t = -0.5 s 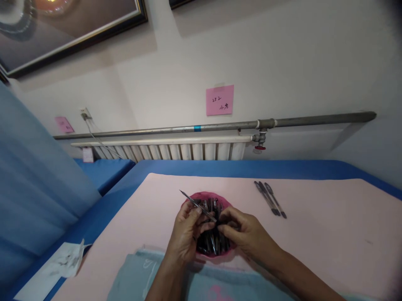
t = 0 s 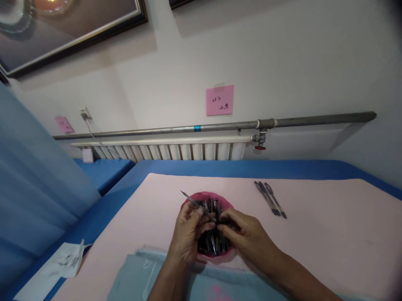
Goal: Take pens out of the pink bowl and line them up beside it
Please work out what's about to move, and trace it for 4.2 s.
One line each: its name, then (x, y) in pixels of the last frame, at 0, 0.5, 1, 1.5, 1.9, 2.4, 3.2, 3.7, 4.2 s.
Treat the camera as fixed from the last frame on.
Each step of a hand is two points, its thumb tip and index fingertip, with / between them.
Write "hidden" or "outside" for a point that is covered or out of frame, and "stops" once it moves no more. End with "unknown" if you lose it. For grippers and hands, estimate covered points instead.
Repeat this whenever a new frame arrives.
clear pen with black grip: (199, 207) (198, 207) (200, 207) (200, 208) (202, 207) (220, 199) (219, 201) (204, 218) (203, 219)
left hand: (204, 206)/(201, 203) (203, 206)/(200, 203) (206, 207)/(203, 204) (208, 208)/(204, 206) (212, 212)/(211, 207) (189, 204)/(189, 204) (199, 222)/(200, 223) (183, 200)/(179, 198) (186, 201)/(182, 200)
right hand: (222, 224)/(220, 227) (221, 223)/(216, 218) (220, 225)/(214, 219) (220, 227)/(213, 221) (218, 228)/(215, 225) (228, 211)/(222, 212) (227, 213)/(221, 211) (219, 232)/(211, 235) (219, 233)/(212, 237)

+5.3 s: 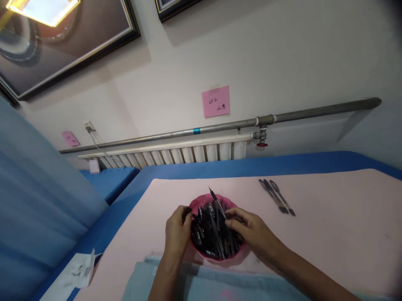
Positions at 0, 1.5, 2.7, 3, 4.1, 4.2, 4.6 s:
clear pen with black grip: (219, 207) (218, 206) (225, 203) (224, 203) (208, 226) stops
left hand: (191, 212)/(194, 213) (189, 208)/(189, 204) (199, 221)/(205, 220) (202, 219)/(209, 219) (192, 203)/(191, 205) (192, 203)/(191, 205) (194, 205)/(195, 206)
right hand: (227, 220)/(223, 218) (226, 221)/(221, 220) (229, 214)/(228, 212) (229, 214)/(227, 213) (221, 241)/(218, 244) stops

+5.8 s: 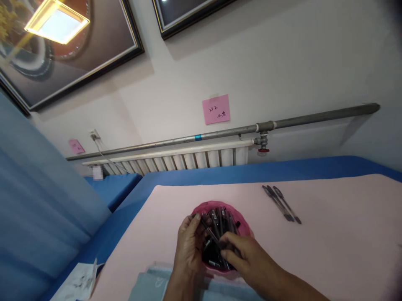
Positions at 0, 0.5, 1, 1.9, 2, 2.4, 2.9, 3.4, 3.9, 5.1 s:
clear pen with black grip: (213, 236) (213, 235) (213, 233) (215, 234) (215, 235) (216, 233) (221, 221) (220, 223) (215, 235) (300, 202)
left hand: (202, 213)/(200, 217) (201, 212)/(202, 216) (201, 212)/(203, 215) (201, 213)/(202, 215) (202, 214)/(202, 217) (202, 215)/(204, 216) (206, 225)/(207, 226) (206, 228)/(205, 219) (185, 214)/(182, 210) (204, 222)/(202, 218)
right hand: (223, 251)/(221, 253) (223, 250)/(222, 254) (224, 249)/(221, 253) (225, 247)/(221, 251) (225, 248)/(222, 251) (228, 243)/(227, 244) (231, 232)/(229, 231) (231, 233)/(229, 232) (229, 246)/(224, 247) (310, 211)/(304, 214)

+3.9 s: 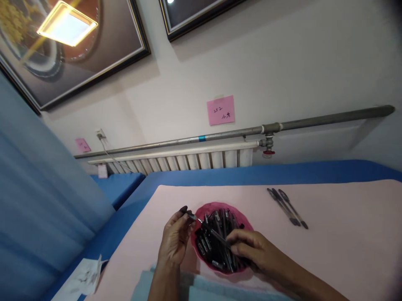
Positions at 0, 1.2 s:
clear pen with black grip: (219, 237) (307, 207)
left hand: (188, 215)/(186, 210) (207, 223)/(205, 219)
right hand: (232, 248)/(228, 248) (318, 216)/(312, 219)

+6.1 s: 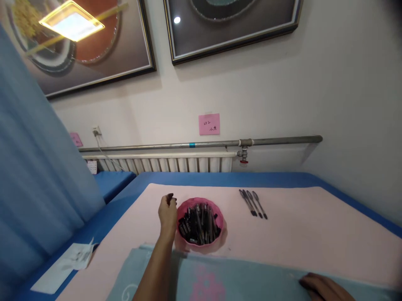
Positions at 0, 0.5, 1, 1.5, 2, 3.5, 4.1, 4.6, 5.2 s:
left hand: (173, 198)/(173, 194) (175, 199)/(176, 196) (175, 198)/(176, 196) (206, 221)/(206, 221) (207, 222)/(206, 223) (183, 200)/(180, 202) (181, 198)/(177, 200) stops

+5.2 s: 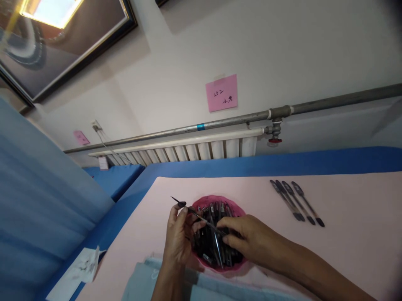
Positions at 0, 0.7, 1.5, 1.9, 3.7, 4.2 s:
clear pen barrel: (219, 231) (221, 229) (217, 229) (240, 194) hidden hidden
right hand: (229, 237)/(218, 239) (229, 234)/(226, 240) (229, 233)/(221, 237) (235, 201)/(235, 190) unknown

